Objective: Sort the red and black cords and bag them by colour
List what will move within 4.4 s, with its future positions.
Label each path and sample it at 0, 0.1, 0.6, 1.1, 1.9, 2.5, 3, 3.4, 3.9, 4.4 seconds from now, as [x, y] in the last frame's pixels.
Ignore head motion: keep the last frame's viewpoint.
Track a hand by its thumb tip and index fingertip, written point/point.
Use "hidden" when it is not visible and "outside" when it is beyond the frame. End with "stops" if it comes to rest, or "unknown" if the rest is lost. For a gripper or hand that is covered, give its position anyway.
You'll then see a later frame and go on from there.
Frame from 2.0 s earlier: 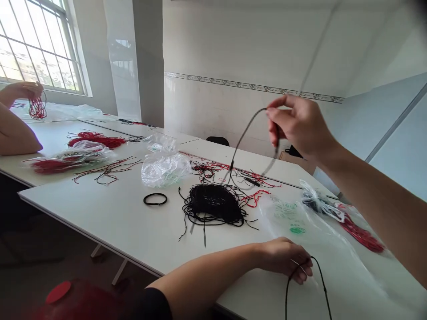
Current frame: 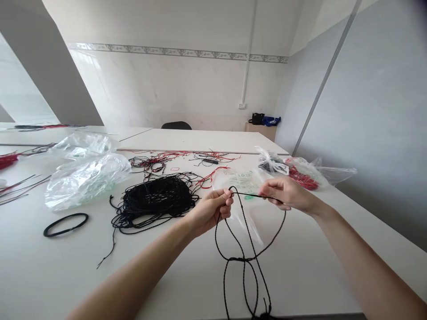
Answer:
black knotted cord: [244, 253] [240, 252] [241, 276] [242, 280] [277, 228] [275, 204] [283, 220] [275, 259] [256, 270] [236, 276]
black knotted cord: [254, 258] [252, 258] [262, 275] [258, 279] [284, 233] [283, 204] [290, 221] [281, 261] [259, 271] [239, 277]
left hand: [233, 194]/[233, 199] [230, 191]/[231, 196] [241, 206]/[250, 215] [242, 213]/[244, 219] [224, 193]/[225, 195] [221, 188]/[221, 192] [224, 198]/[223, 203] [243, 241]/[243, 250] [245, 245]/[244, 252] [241, 249]/[239, 249]
right hand: [260, 193]/[261, 199] [265, 197]/[266, 202] [249, 209]/[252, 206] [247, 216]/[244, 214] [294, 200]/[292, 203] [285, 177]/[284, 181] [295, 198]/[290, 196] [263, 197]/[262, 201] [159, 204]/[162, 206] [143, 196]/[147, 197]

